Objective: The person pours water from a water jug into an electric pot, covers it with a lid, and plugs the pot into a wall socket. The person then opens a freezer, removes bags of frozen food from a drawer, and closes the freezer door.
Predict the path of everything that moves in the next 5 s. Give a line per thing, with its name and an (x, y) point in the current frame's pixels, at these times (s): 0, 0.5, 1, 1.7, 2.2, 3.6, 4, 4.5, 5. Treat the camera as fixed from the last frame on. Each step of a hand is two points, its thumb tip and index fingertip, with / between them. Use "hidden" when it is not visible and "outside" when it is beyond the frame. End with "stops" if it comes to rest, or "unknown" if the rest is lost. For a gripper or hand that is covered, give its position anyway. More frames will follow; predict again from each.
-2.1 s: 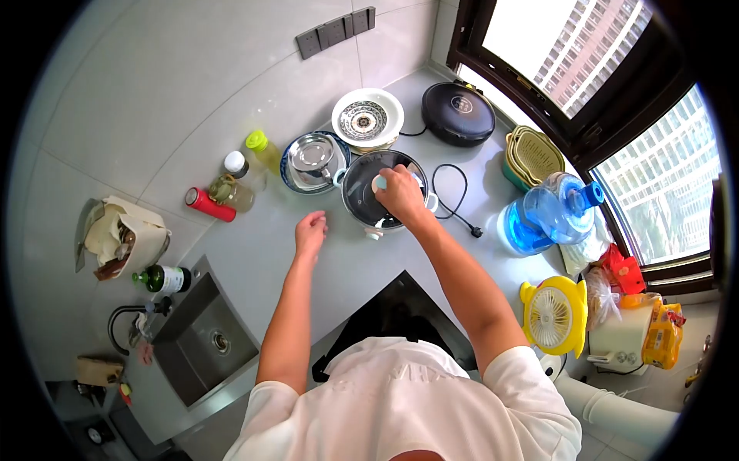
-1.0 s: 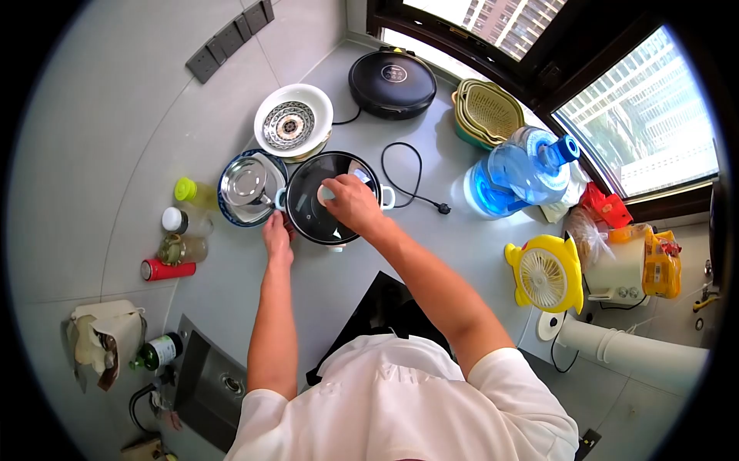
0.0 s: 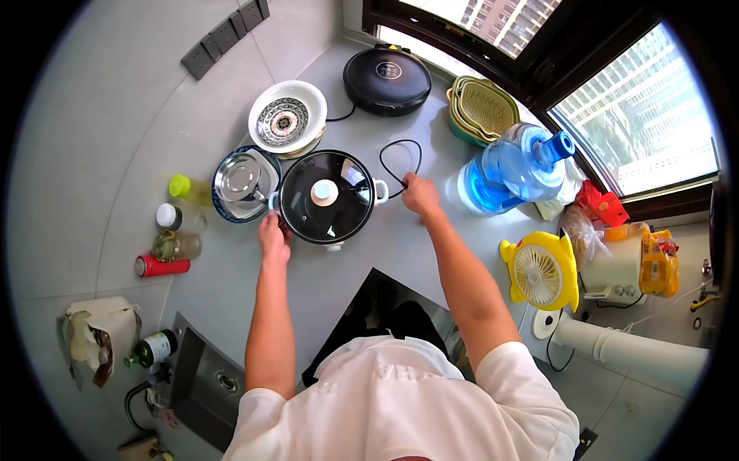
light blue electric pot: (328, 201) (326, 203) (326, 207) (293, 289) (240, 418) outside outside outside outside
glass pot lid with knob: (326, 195) (326, 195) (325, 200) (289, 284) (235, 414) outside outside outside outside
black power cord with plug: (405, 171) (385, 169) (388, 173) (324, 229) (217, 381) outside outside outside outside
left hand: (272, 210)/(278, 209) (270, 215)/(278, 214) (270, 217)/(279, 217) (253, 326)/(263, 323) (239, 449)/(243, 445) outside outside outside outside
right hand: (409, 191)/(407, 184) (384, 196)/(382, 187) (381, 188)/(387, 164) (327, 244)/(320, 228) (228, 386)/(213, 381) outside outside outside outside

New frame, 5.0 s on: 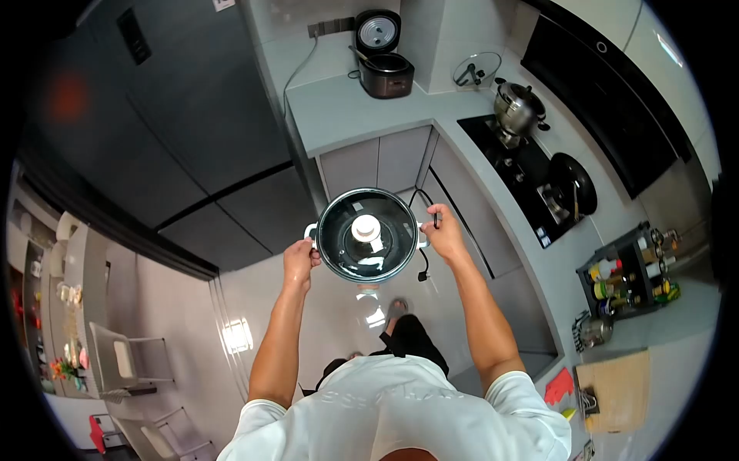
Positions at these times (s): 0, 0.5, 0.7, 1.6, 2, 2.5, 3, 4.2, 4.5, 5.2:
light blue electric pot: (366, 237) (355, 128) (349, 112) (332, 101) stops
glass pot lid with knob: (366, 232) (355, 117) (348, 103) (331, 93) stops
black power cord with plug: (433, 219) (398, 109) (385, 95) (362, 91) (366, 91) (372, 90) (368, 65) (347, 57) stops
left hand: (309, 238)/(318, 245) (316, 134)/(321, 138) (313, 118)/(319, 121) (303, 110)/(307, 111) (306, 115)/(308, 119) (314, 115)/(316, 116) (317, 80)/(316, 79) (333, 40)/(332, 39) (333, 39)/(332, 39) (326, 47)/(322, 47)
right hand: (425, 226)/(430, 212) (396, 116)/(396, 107) (383, 102)/(384, 95) (357, 91)/(359, 87) (376, 92)/(375, 90) (382, 101)/(379, 102) (363, 58)/(364, 58) (333, 31)/(339, 30) stops

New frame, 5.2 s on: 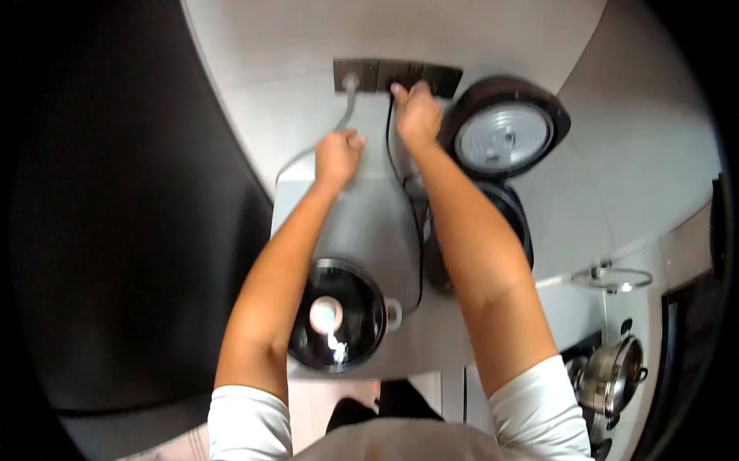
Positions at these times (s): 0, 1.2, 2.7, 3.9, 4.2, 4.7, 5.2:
black power cord with plug: (403, 190) (390, 239) (390, 239) hidden hidden hidden hidden
left hand: (363, 137)/(354, 131) (269, 323)/(261, 304) (292, 401)/(289, 382) unknown
right hand: (394, 88)/(412, 96) (408, 294)/(406, 299) (341, 366)/(356, 363) outside unknown

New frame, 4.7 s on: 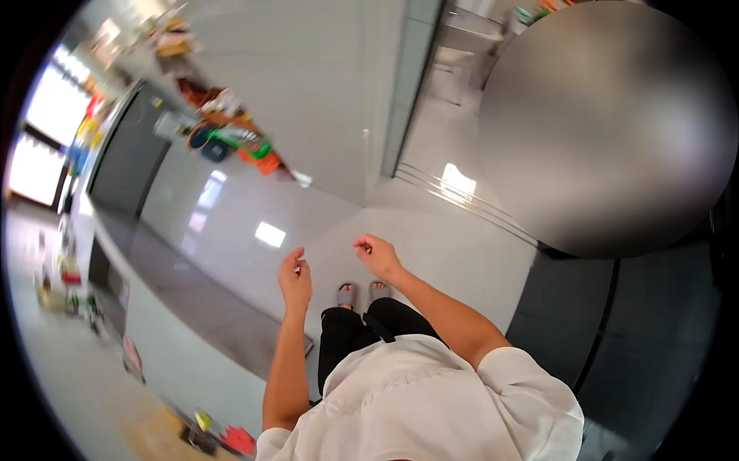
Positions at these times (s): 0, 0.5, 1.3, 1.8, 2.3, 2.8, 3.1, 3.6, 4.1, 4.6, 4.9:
dark freezer door with white lining: (560, 343) (560, 343) (567, 361) (565, 365) (536, 386) (530, 396) stops
white freezer drawer: hidden hidden hidden hidden (580, 357) (580, 357) (580, 358) (578, 360) (568, 357) stops
left hand: (304, 262)/(301, 249) (491, 227)/(501, 223) (597, 317)/(602, 320) (590, 323)/(594, 327) (564, 341)/(570, 346) (565, 338)/(571, 342) (567, 345)/(574, 347) (567, 344)/(575, 345) (563, 338)/(564, 340) stops
right hand: (357, 249)/(357, 245) (532, 300)/(533, 298) (595, 335)/(600, 340) (585, 337)/(585, 346) (545, 383)/(544, 392) (554, 352)/(557, 353) (561, 364)/(568, 366) (561, 362)/(568, 366) (552, 358)/(555, 362) (550, 358)/(553, 361) (562, 356)/(563, 370)

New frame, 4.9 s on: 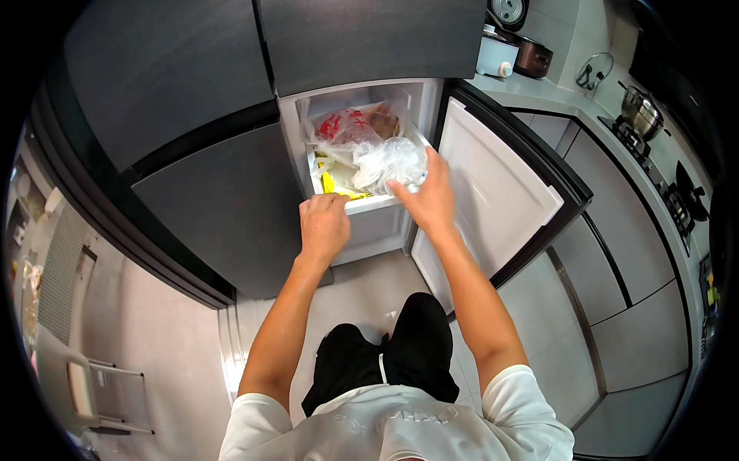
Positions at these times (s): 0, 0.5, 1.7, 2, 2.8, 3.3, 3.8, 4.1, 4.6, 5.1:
crumpled white plastic bag: (388, 165) (394, 148) (365, 161) (354, 162) (355, 163) (345, 166) (345, 166) (345, 166) (345, 166) (337, 155)
white and blue ice pack: hidden hidden (405, 168) (405, 168) (399, 160) (410, 188) (401, 307) (415, 325) stops
clear plastic bag of brown food: (385, 121) (385, 121) (386, 122) (391, 121) (393, 120) (393, 120) (393, 120) (393, 120) (393, 120) (399, 123)
left hand: (343, 212)/(348, 198) (338, 204)/(340, 188) (372, 189)/(358, 166) (351, 180)/(334, 163) (334, 178)/(330, 159) (347, 223)/(350, 203) (373, 294)/(379, 280) (388, 302)/(397, 288) (394, 212)/(407, 193) (361, 171)/(353, 146)
right hand: (397, 181)/(428, 152) (407, 137)/(419, 130) (407, 132)/(400, 125) (408, 120)/(409, 121) (401, 165)/(414, 160) (417, 193)/(427, 190) (404, 308)/(410, 307) (420, 330)/(422, 330) (438, 181)/(437, 173) (403, 125)/(406, 128)

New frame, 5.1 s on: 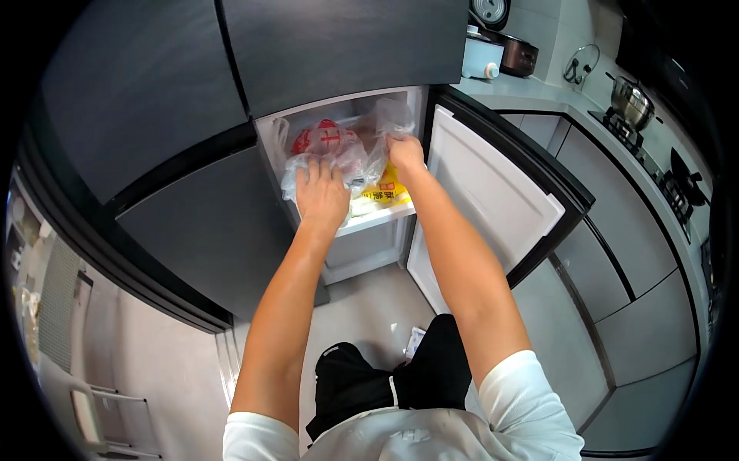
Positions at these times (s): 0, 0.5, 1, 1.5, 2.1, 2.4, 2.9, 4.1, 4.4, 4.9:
clear plastic bag of brown food: (383, 136) (399, 172) (416, 173) (400, 185) (377, 227) (400, 253) (450, 296) (595, 390) hidden hidden
left hand: (346, 190)/(336, 165) (348, 179)/(340, 160) (384, 198)/(376, 179) (391, 197)/(384, 184) (360, 214)/(367, 207) (391, 243)/(399, 236) (435, 275)/(440, 260) (578, 362)/(582, 334) (637, 416)/(639, 406) unknown
right hand: (387, 138)/(391, 141) (445, 169)/(438, 176) (440, 184)/(436, 170) (413, 218)/(415, 185) (373, 255)/(392, 212) (394, 272)/(406, 240) (455, 306)/(462, 287) (588, 398)/(603, 385) unknown

